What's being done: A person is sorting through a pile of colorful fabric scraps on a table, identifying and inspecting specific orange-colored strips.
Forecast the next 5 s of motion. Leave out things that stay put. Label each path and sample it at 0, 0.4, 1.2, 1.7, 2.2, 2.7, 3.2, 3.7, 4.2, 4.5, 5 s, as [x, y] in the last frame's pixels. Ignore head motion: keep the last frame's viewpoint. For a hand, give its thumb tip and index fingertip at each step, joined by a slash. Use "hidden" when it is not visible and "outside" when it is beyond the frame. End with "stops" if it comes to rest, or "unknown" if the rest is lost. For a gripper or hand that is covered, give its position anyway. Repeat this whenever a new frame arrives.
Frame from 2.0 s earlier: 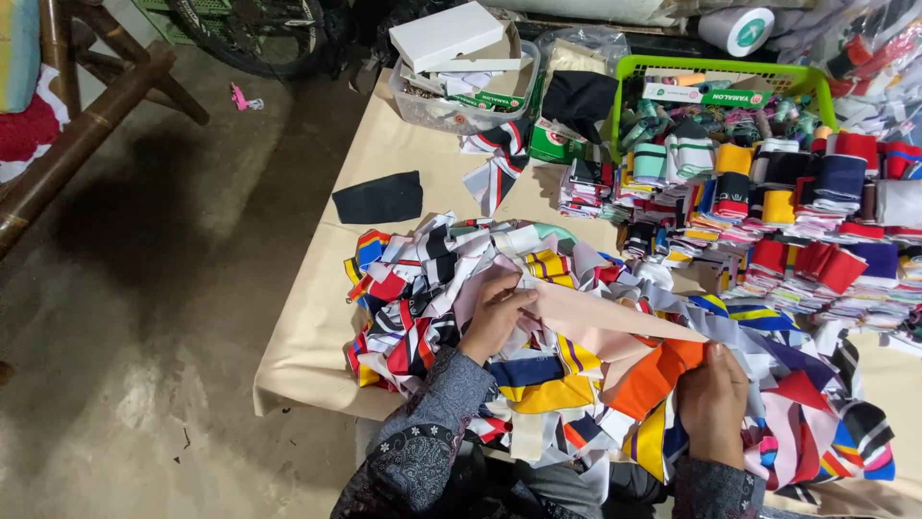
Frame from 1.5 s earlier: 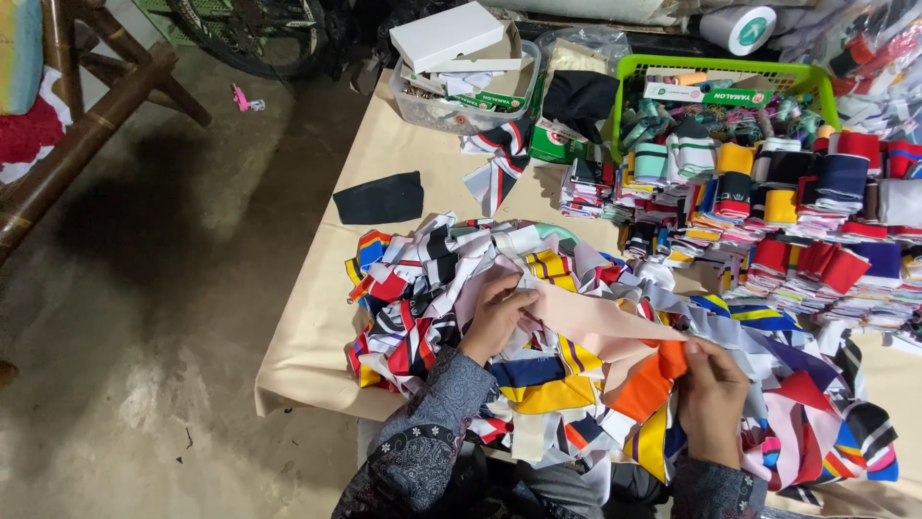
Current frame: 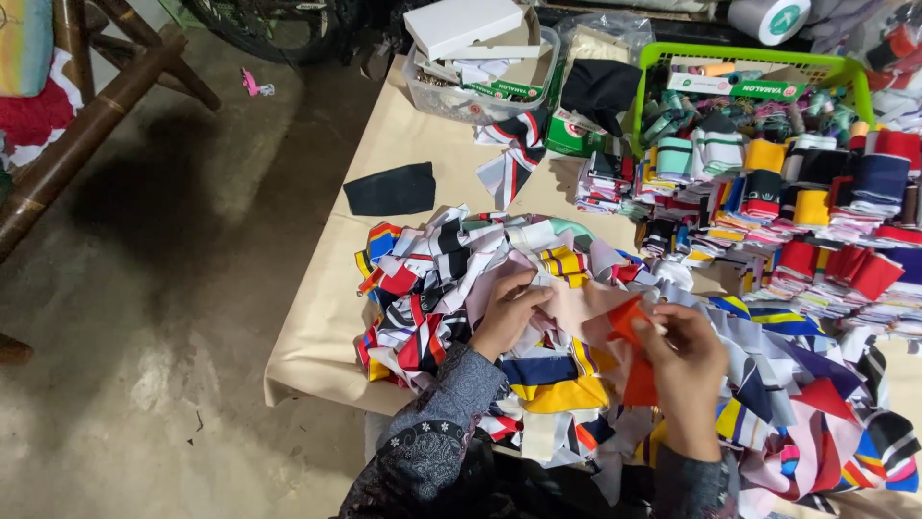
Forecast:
orange and pale pink fabric strip: [608, 329] [573, 323] [578, 333] [573, 330] [574, 327] [572, 322] [578, 321] [575, 326] [574, 325] [579, 324] [573, 315]
left hand: [548, 290]/[545, 274] [559, 298]/[544, 291] [567, 309]/[558, 311] [572, 311]/[557, 321] [570, 315]/[553, 329] [563, 306]/[542, 321] [572, 303]/[547, 326] [570, 308]/[564, 316] [565, 306]/[564, 309] [567, 304]/[568, 300] [588, 321]/[545, 331]
right hand: [640, 321]/[651, 312] [576, 313]/[590, 304] [592, 317]/[607, 316] [584, 315]/[592, 319] [587, 316]/[593, 315] [580, 319]/[583, 304] [576, 316]/[592, 311] [596, 344]/[585, 316] [593, 347]/[584, 313] [595, 331]/[595, 314] [586, 329]/[575, 311]

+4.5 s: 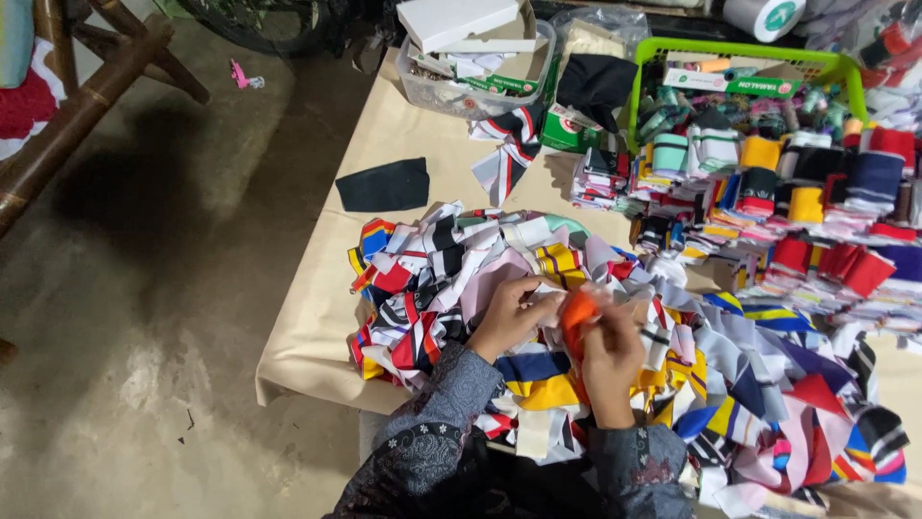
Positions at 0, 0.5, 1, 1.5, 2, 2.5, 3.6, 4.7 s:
orange and pale pink fabric strip: [576, 314] [571, 305] [578, 338] [570, 338] [573, 341] [555, 336] [539, 332] [559, 324]
left hand: [564, 294]/[565, 290] [587, 311]/[543, 322] [572, 303]/[536, 319] [556, 286]/[548, 317] [554, 306]/[532, 328] [520, 291]/[522, 301] [532, 293]/[514, 313] [525, 296]/[524, 304]
right hand: [592, 322]/[592, 304] [583, 319]/[572, 302] [584, 313]/[585, 302] [598, 310]/[607, 296] [608, 306]/[610, 302] [609, 315]/[615, 296] [564, 309]/[562, 301] [627, 303]/[616, 283]

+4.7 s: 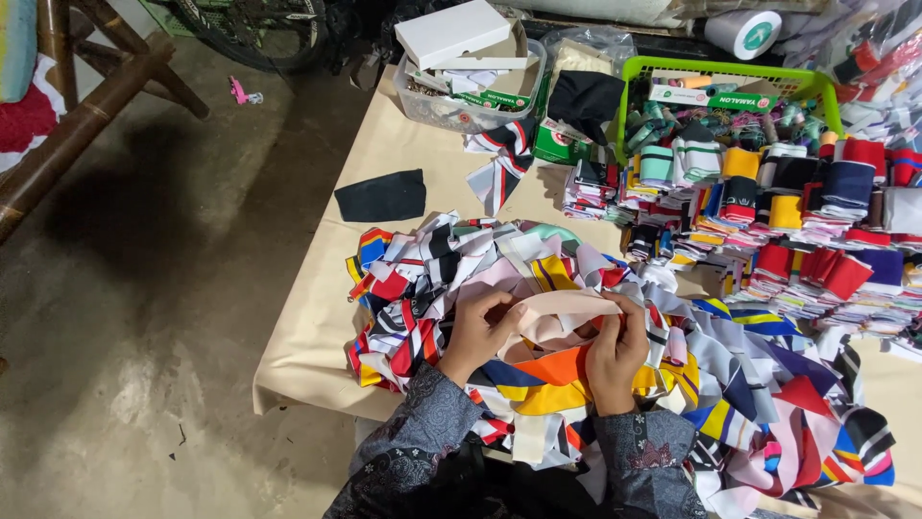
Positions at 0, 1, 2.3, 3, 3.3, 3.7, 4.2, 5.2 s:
orange and pale pink fabric strip: [556, 332] [543, 327] [519, 303] [524, 306] [516, 301] [499, 295] stops
left hand: [524, 304]/[522, 312] [520, 303]/[516, 299] [509, 298]/[499, 261] [511, 302]/[508, 266] [506, 298]/[501, 266] [485, 284]/[471, 261] [504, 291]/[485, 256] [504, 295]/[478, 253]
right hand: [622, 311]/[611, 292] [590, 308]/[570, 295] [530, 340]/[526, 320] [552, 324]/[553, 308] [537, 334]/[529, 324] [512, 353]/[511, 342] [503, 316]/[512, 299] [517, 313]/[515, 321]

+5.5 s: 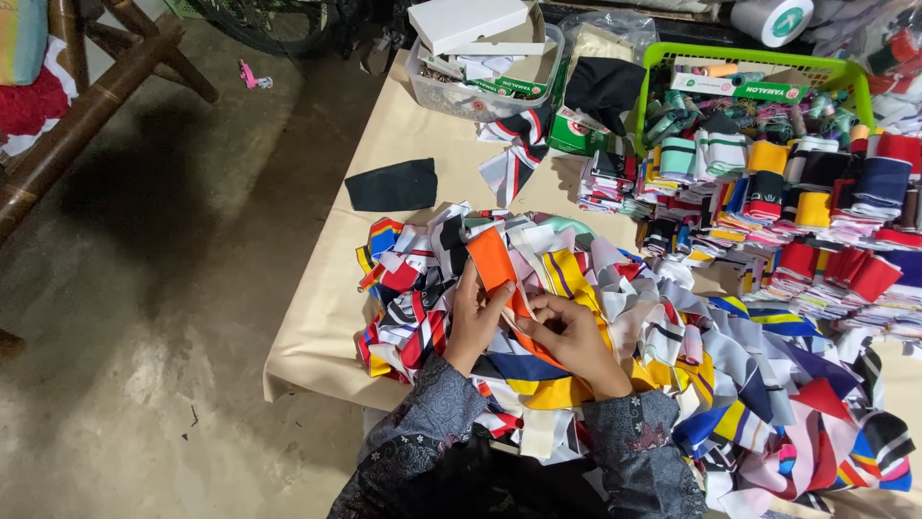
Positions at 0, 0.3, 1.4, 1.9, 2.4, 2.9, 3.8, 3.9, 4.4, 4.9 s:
orange and pale pink fabric strip: [507, 287] [507, 287] [505, 282] [513, 289] [526, 298] [534, 302] [536, 301] [538, 301] [560, 308] [561, 308]
left hand: [513, 287]/[483, 245] [514, 284]/[485, 243] [513, 280]/[479, 240] [511, 278]/[478, 242] [502, 276]/[485, 247] [507, 277]/[492, 259] [504, 279]/[494, 271] [507, 281]/[499, 275] [543, 298]/[527, 285] [603, 349]/[609, 373]
right hand: [518, 323]/[520, 315] [528, 307]/[524, 315] [520, 317]/[522, 301] [539, 339]/[541, 325] [556, 328]/[564, 343] [566, 319]/[560, 337] [579, 311]/[565, 333] [581, 308]/[565, 331] [573, 313]/[564, 336] [585, 308]/[594, 343]

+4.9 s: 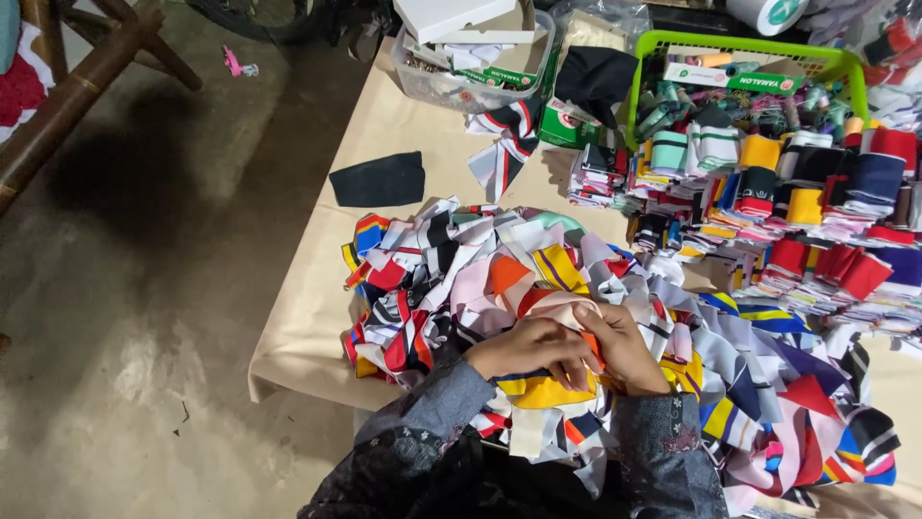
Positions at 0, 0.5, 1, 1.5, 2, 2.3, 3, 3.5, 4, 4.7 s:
orange and pale pink fabric strip: [547, 304] [546, 303] [568, 315] [549, 305] [543, 297] [539, 297] [537, 293] [548, 303] stops
left hand: [588, 347]/[595, 370] [569, 303]/[579, 330] [564, 308]/[563, 341] [506, 289]/[503, 330] [525, 334]/[521, 327] [516, 339]/[533, 323] [531, 326]/[524, 327] [567, 335]/[558, 337] [552, 316]/[539, 330] [556, 312]/[543, 326]
right hand: [572, 304]/[580, 339] [566, 317]/[570, 357] [602, 311]/[594, 321] [619, 303]/[596, 305] [610, 306]/[587, 308] [607, 307]/[585, 308] [605, 309]/[597, 315] [605, 316]/[594, 330] [602, 317]/[590, 314] [607, 315]/[587, 317]

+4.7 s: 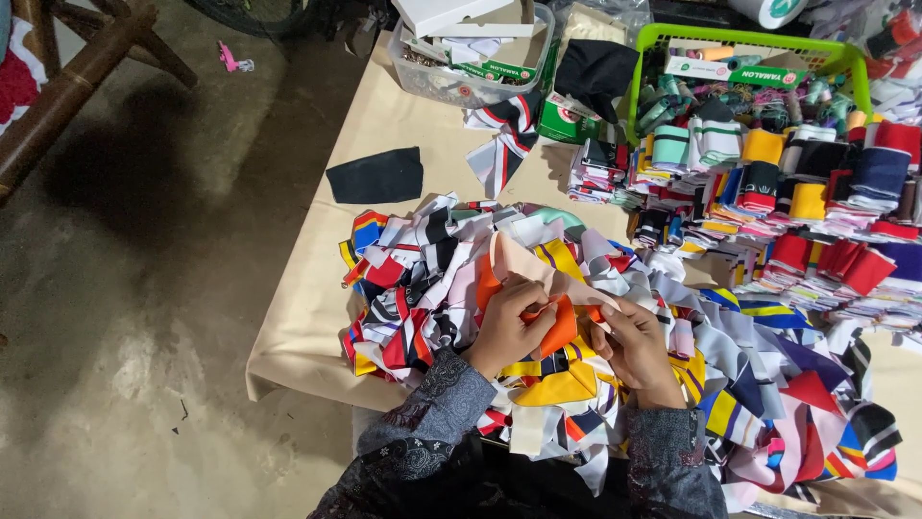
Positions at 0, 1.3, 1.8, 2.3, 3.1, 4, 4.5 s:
orange and pale pink fabric strip: [546, 293] [548, 305] [551, 314] [550, 317] [558, 313] [547, 328] [546, 330]
left hand: [555, 303]/[542, 316] [562, 308]/[570, 308] [555, 298]/[563, 296] [560, 305]/[566, 302] [574, 320]/[582, 319] [570, 311]/[561, 309] [568, 310]/[558, 316]
right hand: [606, 306]/[586, 308] [582, 313]/[581, 320] [601, 300]/[592, 303] [605, 297]/[596, 296] [607, 299]/[610, 295] [567, 330]/[567, 316] [561, 325]/[561, 315]

